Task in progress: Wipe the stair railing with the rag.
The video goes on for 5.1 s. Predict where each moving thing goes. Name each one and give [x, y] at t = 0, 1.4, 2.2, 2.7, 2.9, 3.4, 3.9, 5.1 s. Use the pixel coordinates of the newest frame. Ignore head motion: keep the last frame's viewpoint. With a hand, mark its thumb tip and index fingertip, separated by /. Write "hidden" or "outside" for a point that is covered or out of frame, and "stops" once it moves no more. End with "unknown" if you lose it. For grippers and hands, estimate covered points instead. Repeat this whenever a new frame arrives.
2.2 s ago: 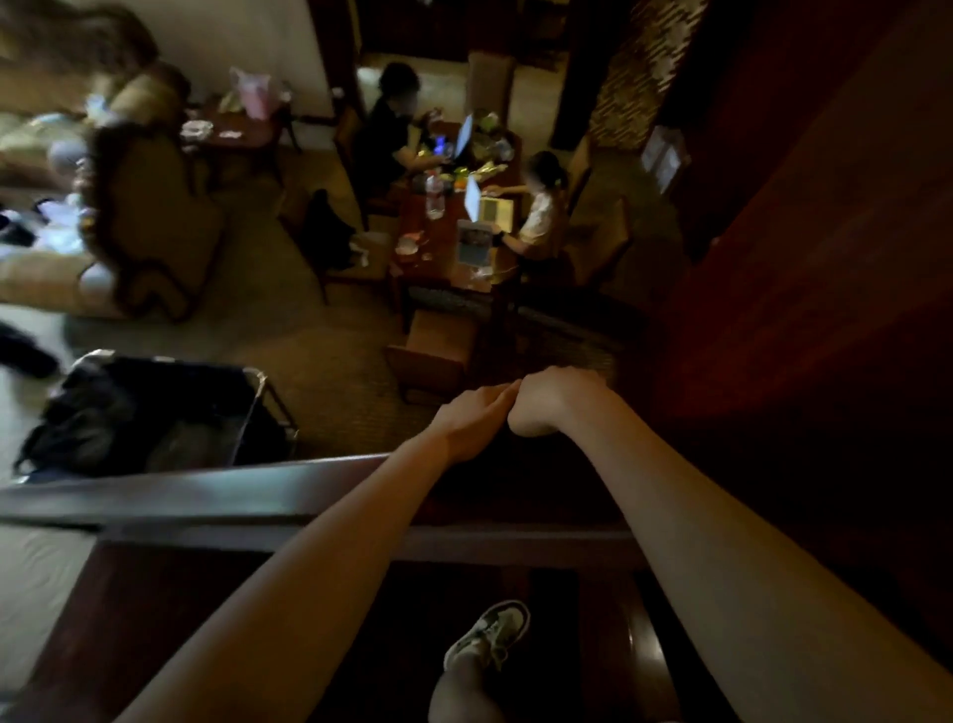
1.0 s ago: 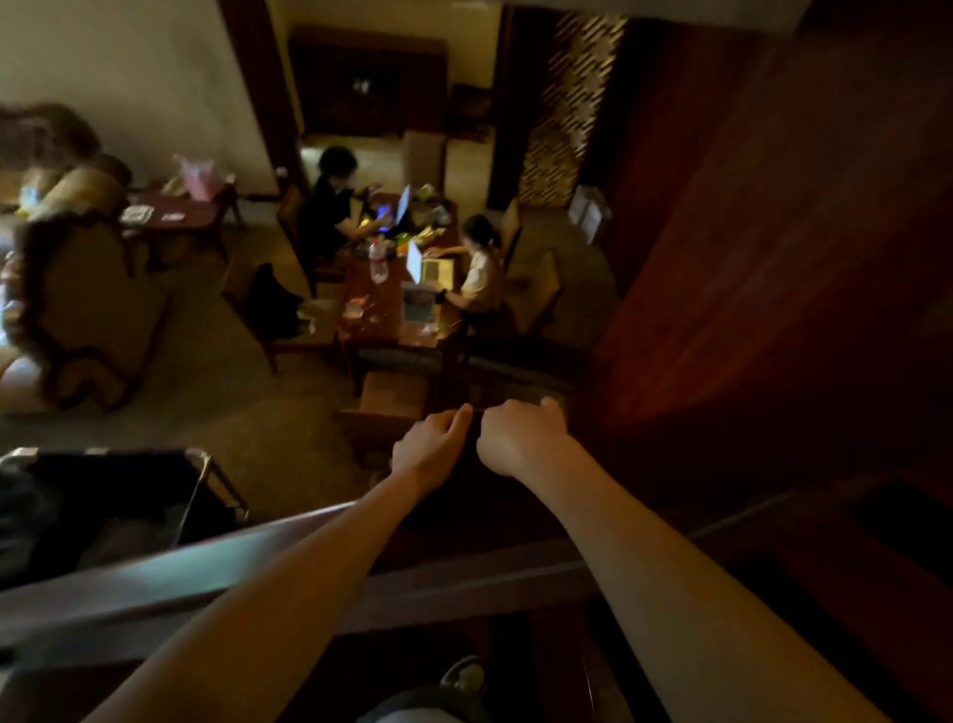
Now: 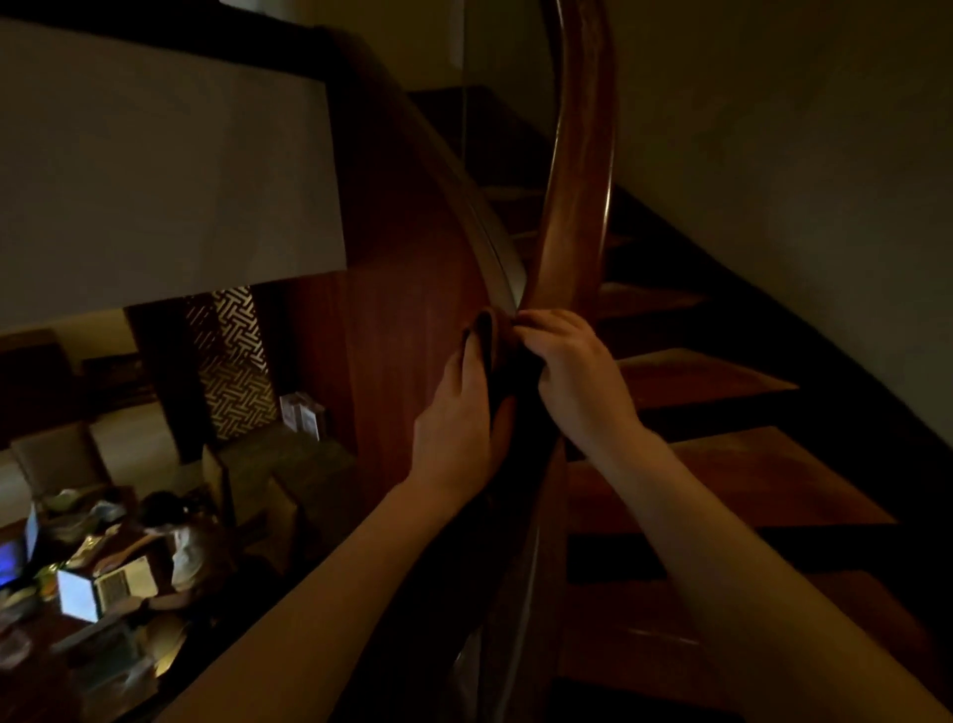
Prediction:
dark brown rag: [496, 358] [504, 232] [461, 350] [273, 672] outside [331, 593] [529, 284] [588, 67]
left hand: [515, 386]/[473, 320] [523, 237]/[501, 234] [467, 353]/[437, 348] [280, 679]/[241, 652] outside [343, 600]/[289, 592] [543, 340]/[502, 266] [582, 79]/[559, 41]
right hand: [531, 353]/[507, 326] [521, 204]/[521, 227] [469, 310]/[492, 334] [282, 633]/[324, 646] outside [347, 544]/[325, 533] [552, 261]/[533, 226] [606, 51]/[592, 28]

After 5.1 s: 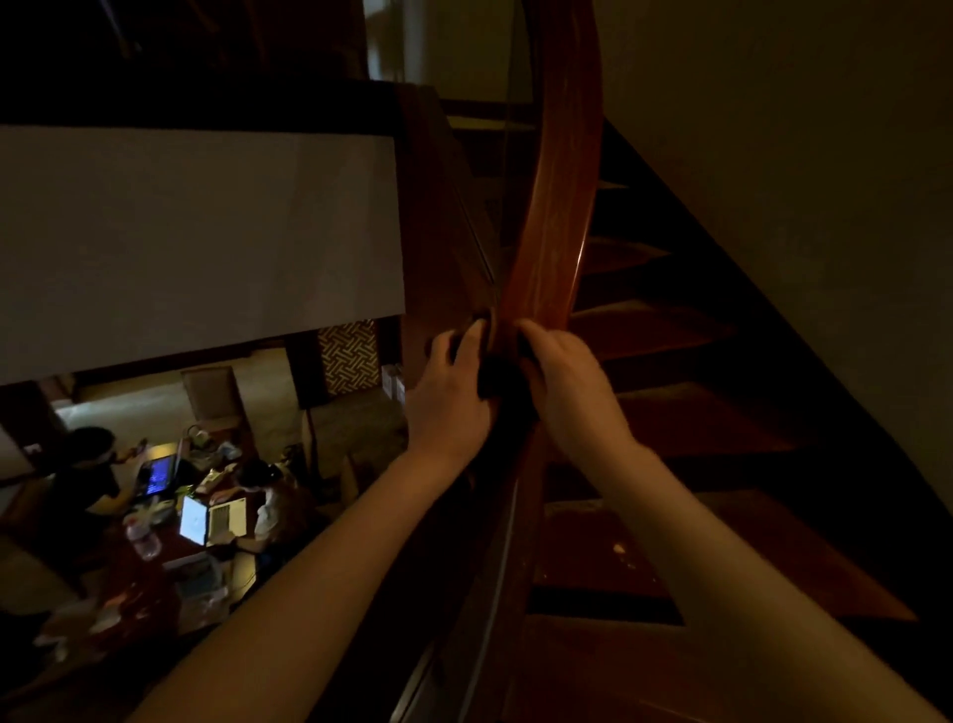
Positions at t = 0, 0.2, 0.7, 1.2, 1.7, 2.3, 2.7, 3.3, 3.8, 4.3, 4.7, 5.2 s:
dark brown rag: [500, 361] [515, 305] [491, 279] [411, 412] [359, 514] [292, 638] outside [355, 541] [498, 332] [535, 200] [538, 225] [541, 44]
left hand: [495, 370]/[474, 313] [515, 326]/[492, 267] [507, 298]/[474, 264] [434, 409]/[411, 388] [384, 509]/[345, 487] [314, 638]/[276, 608] outside [386, 541]/[337, 515] [505, 374]/[483, 315] [537, 218]/[517, 171] [538, 250]/[516, 197] [565, 59]/[532, 17]
right hand: [520, 355]/[516, 309] [536, 301]/[529, 261] [516, 265]/[503, 230] [420, 376]/[446, 397] [372, 466]/[389, 490] [309, 599]/[319, 616] outside [360, 511]/[368, 500] [518, 323]/[510, 291] [560, 184]/[542, 175] [569, 208]/[550, 183] [565, 28]/[546, 26]

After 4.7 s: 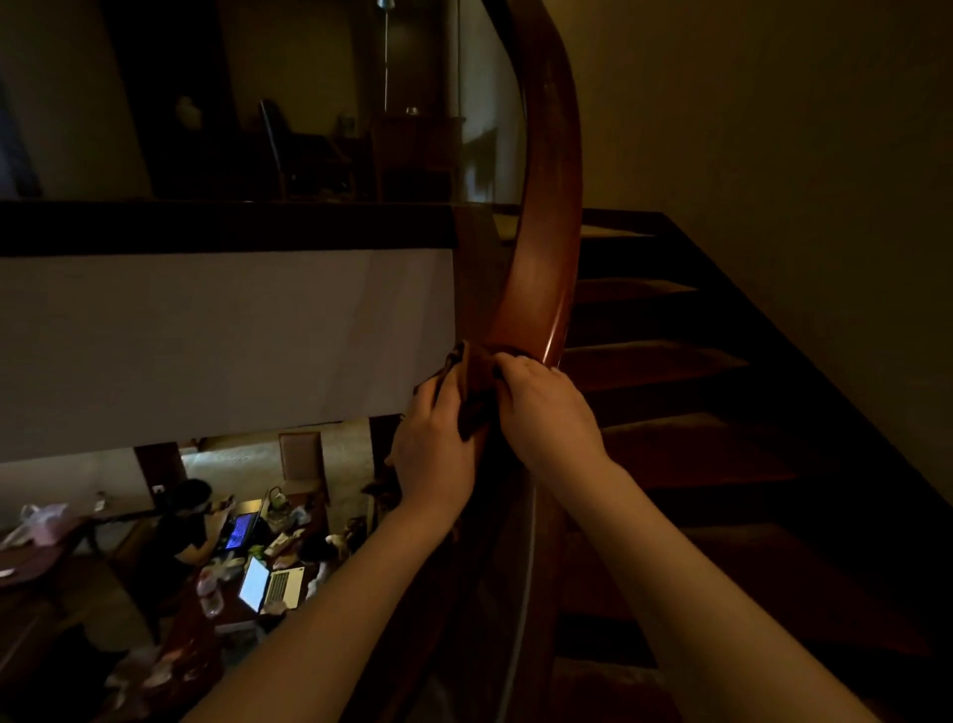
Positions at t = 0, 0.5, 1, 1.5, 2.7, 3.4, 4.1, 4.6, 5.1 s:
dark brown rag: [476, 388] [517, 202] [443, 337] [466, 296] [286, 630] [454, 365] [531, 121] [529, 104] [522, 136]
left hand: [480, 411]/[457, 357] [540, 214]/[509, 179] [470, 341]/[465, 317] [489, 292]/[481, 284] [285, 632]/[274, 615] [459, 366]/[420, 345] [533, 132]/[518, 97] [539, 116]/[517, 81] [535, 146]/[514, 111]
right hand: [503, 375]/[491, 345] [538, 187]/[525, 184] [460, 337]/[474, 339] [477, 263]/[500, 284] [309, 594]/[314, 596] [470, 350]/[442, 343] [551, 118]/[524, 112] [549, 102]/[527, 92] [531, 136]/[519, 124]

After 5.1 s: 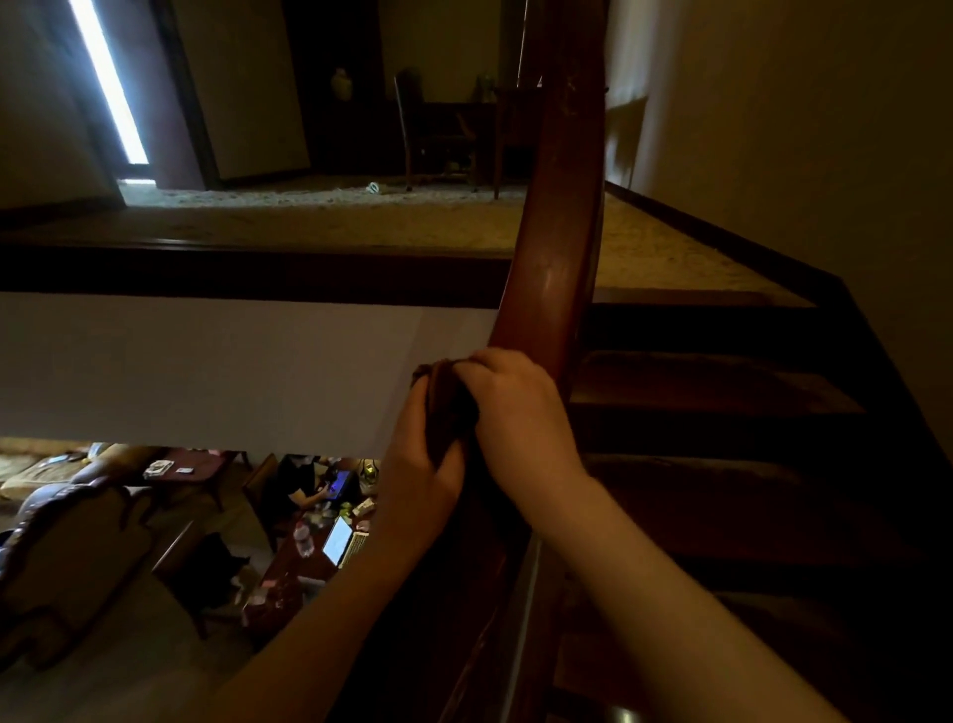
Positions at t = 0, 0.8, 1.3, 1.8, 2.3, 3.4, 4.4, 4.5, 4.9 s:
dark brown rag: [448, 405] [313, 666] [311, 646] outside [214, 720] [550, 218] [554, 122] [551, 91] [557, 58]
left hand: [465, 426]/[440, 365] [323, 653]/[337, 622] [320, 644]/[332, 619] outside [240, 702]/[240, 669] [561, 243]/[555, 150] [550, 158]/[553, 91] [554, 120]/[554, 64] [567, 64]/[550, 34]
right hand: [464, 405]/[454, 374] [304, 617]/[322, 606] [316, 609]/[329, 609] outside [222, 683]/[225, 638] [582, 226]/[567, 172] [590, 133]/[564, 102] [591, 99]/[567, 71] [586, 41]/[565, 21]

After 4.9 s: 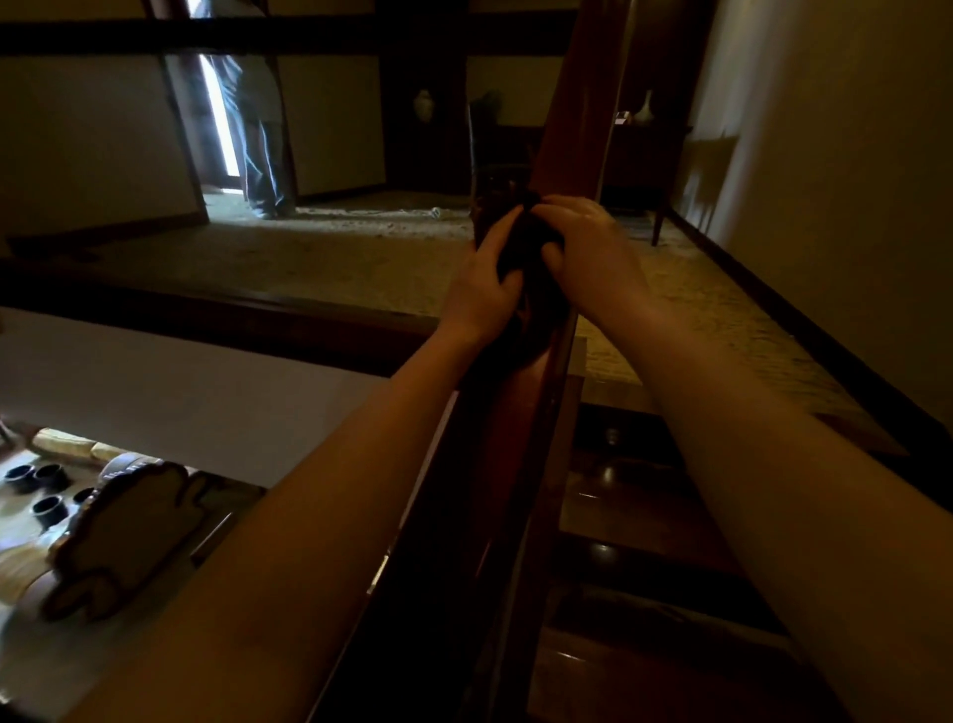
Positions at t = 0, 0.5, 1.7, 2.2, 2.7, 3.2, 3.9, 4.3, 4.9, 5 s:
dark brown rag: [518, 246] [412, 460] outside [301, 692] [417, 486] [542, 146] [542, 145] [572, 61] [540, 122] [528, 140]
left hand: [525, 259]/[516, 211] [417, 451]/[430, 423] outside outside/[284, 646] [453, 557]/[426, 470] [549, 192]/[547, 129] [561, 186]/[558, 119] [592, 61]/[581, 34] [552, 106]/[549, 92] [541, 129]/[538, 117]
right hand: [553, 234]/[533, 201] [407, 391]/[436, 422] outside [343, 655]/[346, 630] [460, 470]/[427, 430] [577, 139]/[556, 134] [575, 139]/[553, 134] [598, 39]/[575, 34] [558, 82]/[530, 83] [541, 98]/[521, 111]

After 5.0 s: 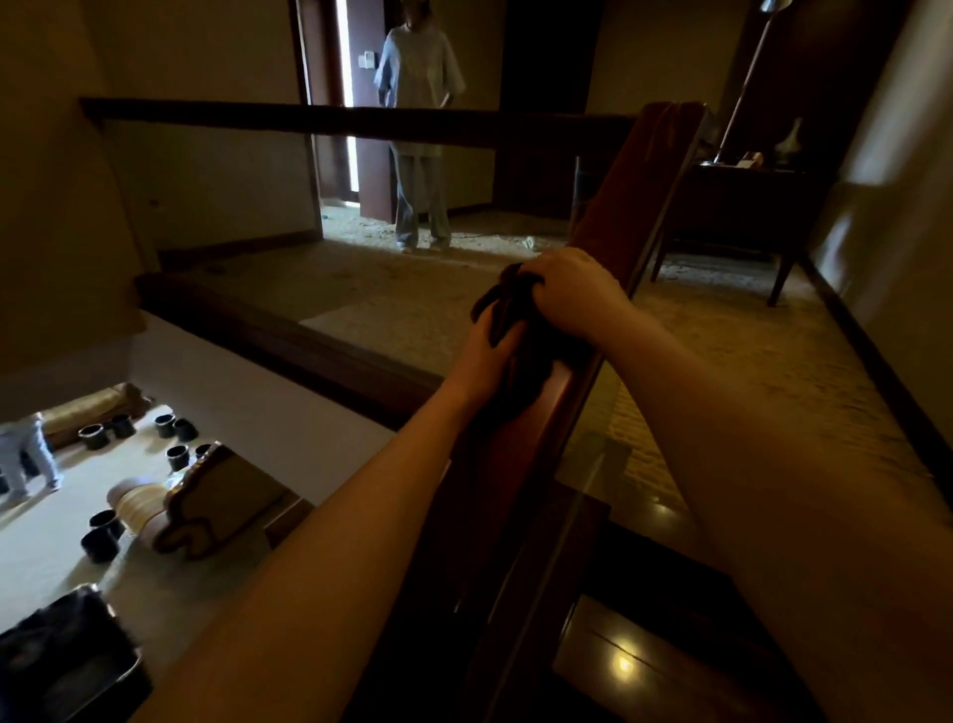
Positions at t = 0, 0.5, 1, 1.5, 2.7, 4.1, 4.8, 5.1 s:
dark brown rag: [517, 321] [311, 652] [320, 624] outside [519, 335] [646, 90] [667, 116] [655, 121]
left hand: [524, 321]/[529, 298] [308, 674]/[312, 634] [313, 631]/[332, 604] outside [549, 388]/[549, 313] [666, 112]/[665, 74] [685, 94]/[669, 87] [668, 104]/[654, 94]
right hand: [537, 275]/[521, 277] [320, 617]/[345, 582] [328, 586]/[351, 585] outside [565, 324]/[533, 282] [682, 87]/[655, 72] [697, 76]/[672, 83] [685, 81]/[661, 87]

